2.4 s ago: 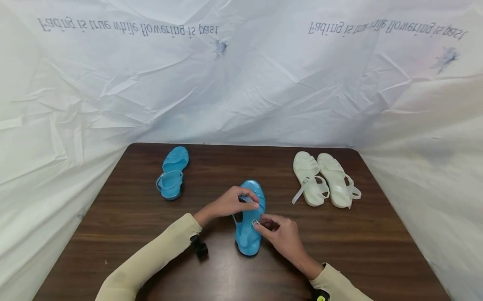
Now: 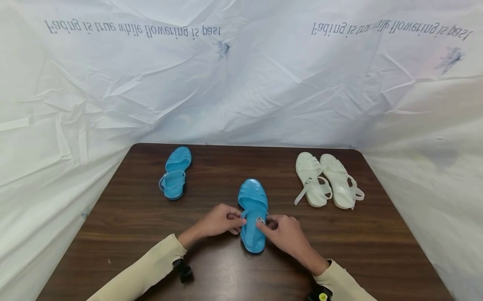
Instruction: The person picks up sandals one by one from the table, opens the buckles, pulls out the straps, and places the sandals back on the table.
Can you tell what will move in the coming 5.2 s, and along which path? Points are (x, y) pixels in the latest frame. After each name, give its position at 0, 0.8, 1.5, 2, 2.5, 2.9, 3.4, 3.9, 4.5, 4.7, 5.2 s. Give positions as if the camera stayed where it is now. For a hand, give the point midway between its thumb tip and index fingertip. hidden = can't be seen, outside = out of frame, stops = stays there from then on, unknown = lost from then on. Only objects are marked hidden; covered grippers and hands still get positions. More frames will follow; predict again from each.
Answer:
blue jelly sandal: (253, 216) (253, 215) (241, 203) (233, 186) (215, 174) (205, 170) (200, 174) (201, 174) (202, 175) (200, 175) (199, 179)
left hand: (247, 224) (250, 223) (238, 205) (187, 173) (162, 171) (164, 173) (166, 175) (166, 176) (164, 174) (161, 173) (155, 166)
right hand: (262, 223) (266, 229) (258, 211) (249, 195) (231, 183) (219, 179) (211, 181) (209, 183) (208, 176) (207, 171) (199, 166)

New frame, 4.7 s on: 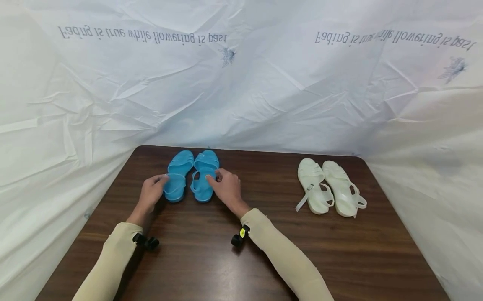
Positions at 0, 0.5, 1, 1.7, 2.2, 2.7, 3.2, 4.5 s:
blue jelly sandal: (178, 176) (173, 171) (181, 162) (207, 165) (226, 172) (241, 186) (249, 208) (255, 218)
left hand: (164, 176) (158, 169) (165, 159) (195, 165) (215, 174) (233, 190) (242, 213) (241, 232)
right hand: (210, 174) (201, 169) (195, 162) (209, 166) (229, 176) (246, 192) (255, 216) (266, 226)

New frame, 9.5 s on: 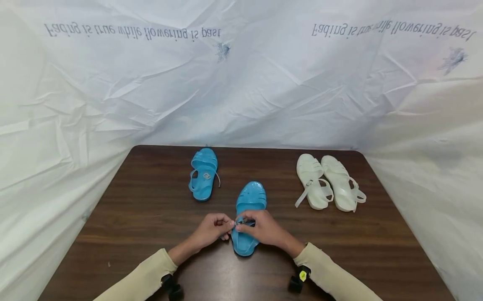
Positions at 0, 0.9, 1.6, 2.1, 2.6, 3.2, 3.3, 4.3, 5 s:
right hand: (236, 227) (237, 230) (236, 231) (236, 229) (235, 229) (236, 229) (235, 230) (236, 230) (236, 215)

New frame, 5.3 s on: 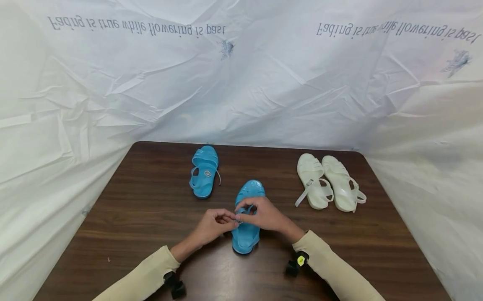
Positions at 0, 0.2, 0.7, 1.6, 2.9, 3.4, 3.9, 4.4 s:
right hand: (236, 217) (237, 218) (237, 219) (243, 210) (248, 223) (246, 222) (247, 220) (253, 220)

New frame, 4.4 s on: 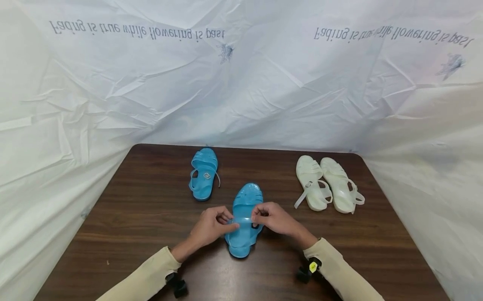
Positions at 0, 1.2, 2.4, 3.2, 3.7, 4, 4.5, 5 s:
left hand: (237, 226) (235, 227) (237, 225) (224, 213) (233, 220) (234, 225) (236, 229) (237, 228)
right hand: (253, 221) (245, 222) (255, 212) (230, 219) (248, 215) (255, 226) (252, 236) (256, 236)

